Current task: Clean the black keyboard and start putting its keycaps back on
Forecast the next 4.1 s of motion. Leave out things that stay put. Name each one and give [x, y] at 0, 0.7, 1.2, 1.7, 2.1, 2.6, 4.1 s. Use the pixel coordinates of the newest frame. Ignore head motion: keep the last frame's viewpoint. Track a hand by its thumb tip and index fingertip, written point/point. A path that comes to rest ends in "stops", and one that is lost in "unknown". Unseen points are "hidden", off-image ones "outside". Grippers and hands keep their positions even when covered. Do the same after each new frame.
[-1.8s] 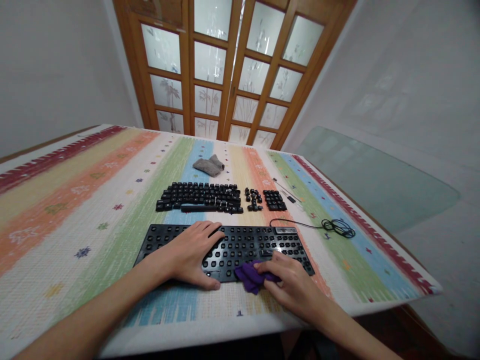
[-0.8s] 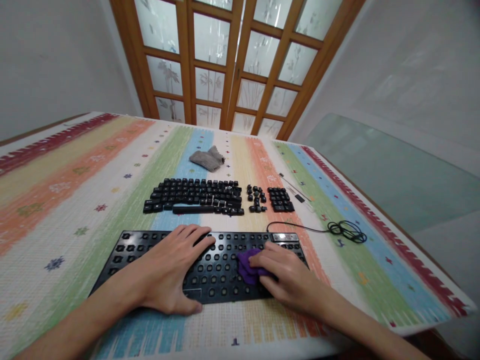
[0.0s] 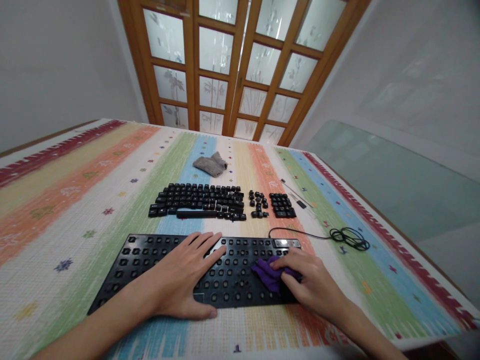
purple cleaning cloth: [269, 274] [247, 256] [272, 255] [265, 229] [250, 238] [251, 236] [254, 252]
right hand: [286, 270]/[273, 272] [265, 259]/[249, 257] [285, 252]/[272, 252] [277, 234]/[263, 229] [260, 247]/[252, 246] [261, 250]/[250, 242] [271, 266]/[253, 262]

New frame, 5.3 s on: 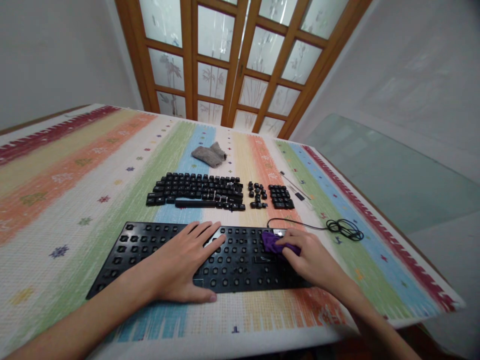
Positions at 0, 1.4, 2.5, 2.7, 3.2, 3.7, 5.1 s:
purple cleaning cloth: [273, 242] [269, 243] [251, 257] [259, 253] [273, 256] [258, 254] [276, 242]
right hand: [285, 247]/[273, 250] [278, 249]/[268, 247] [266, 262]/[254, 261] [273, 258]/[260, 257] [284, 249]/[278, 256] [274, 258]/[261, 258] [289, 244]/[278, 244]

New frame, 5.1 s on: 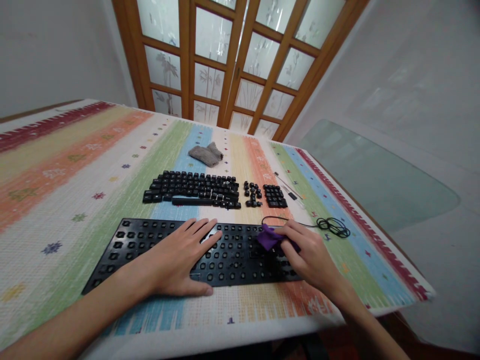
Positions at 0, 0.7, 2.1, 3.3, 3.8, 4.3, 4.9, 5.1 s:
purple cleaning cloth: [269, 238] [276, 240] [269, 254] [270, 232] [257, 234] [267, 243] [267, 236] [270, 237]
right hand: [281, 239]/[271, 240] [289, 237]/[280, 243] [279, 252]/[269, 255] [286, 235]/[273, 233] [265, 244]/[262, 246] [277, 231]/[270, 241] [277, 236]/[265, 239] [279, 235]/[267, 241]

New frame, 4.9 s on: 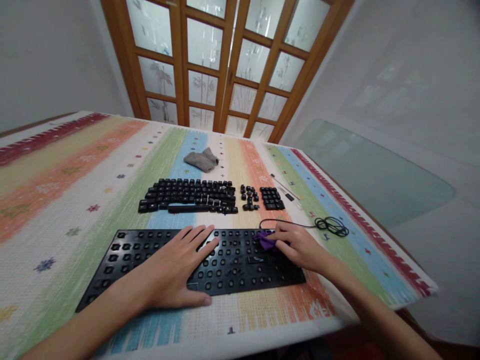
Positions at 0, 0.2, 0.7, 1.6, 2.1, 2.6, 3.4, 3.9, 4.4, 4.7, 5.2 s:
purple cleaning cloth: [266, 240] [269, 241] [290, 241] [286, 238] [261, 275] [265, 275] [273, 264] [277, 268] [285, 277] [277, 288] [252, 290]
right hand: [275, 239]/[264, 243] [278, 238]/[266, 245] [300, 235]/[293, 244] [296, 240]/[289, 242] [277, 282]/[265, 278] [278, 283]/[266, 279] [285, 268]/[273, 261] [290, 270]/[280, 272] [298, 280]/[287, 282] [286, 290]/[284, 298] [265, 298]/[254, 294]

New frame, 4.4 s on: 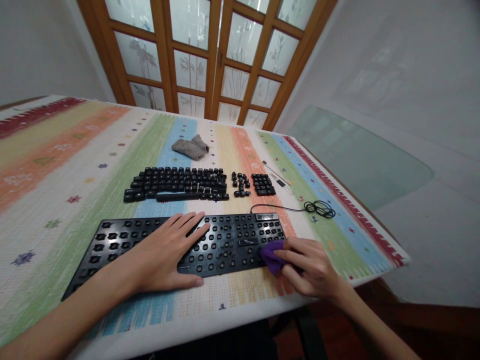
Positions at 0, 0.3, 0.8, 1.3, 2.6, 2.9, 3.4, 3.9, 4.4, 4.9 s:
purple cleaning cloth: [273, 256] [266, 267] [242, 270] [281, 259] [288, 249] [299, 236] [270, 233] [239, 251] [236, 251] [249, 244]
right hand: [285, 258]/[275, 261] [274, 268]/[272, 276] [254, 276]/[244, 273] [289, 256]/[293, 270] [297, 252]/[287, 249] [307, 237]/[300, 233] [281, 237]/[272, 237] [248, 259]/[241, 255] [243, 259]/[242, 258] [257, 247]/[249, 249]

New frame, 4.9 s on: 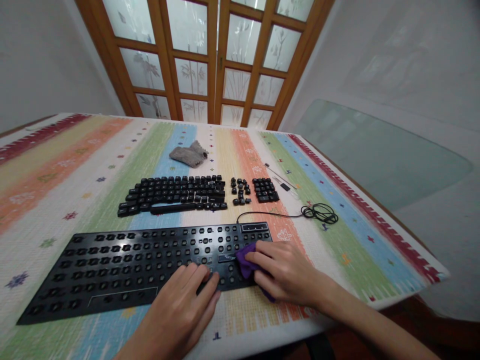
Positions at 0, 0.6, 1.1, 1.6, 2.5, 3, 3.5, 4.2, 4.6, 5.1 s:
purple cleaning cloth: [248, 261] [225, 267] [224, 265] [247, 270] [230, 266] [236, 286] [272, 256] [282, 248] [264, 240] [255, 243]
left hand: [213, 293]/[221, 279] [209, 295]/[219, 284] [208, 294]/[219, 284] [210, 294]/[220, 281] [210, 294]/[218, 283] [209, 293]/[218, 287] [211, 294]/[219, 283] [219, 290]/[229, 269] [217, 290]/[227, 269] [216, 290]/[225, 271]
right hand: [256, 266]/[248, 266] [230, 276]/[234, 277] [234, 281]/[228, 282] [239, 255]/[240, 265] [227, 277]/[227, 275] [220, 273]/[227, 270] [266, 240]/[269, 244] [279, 233]/[277, 238] [266, 233]/[257, 232] [262, 244]/[251, 238]

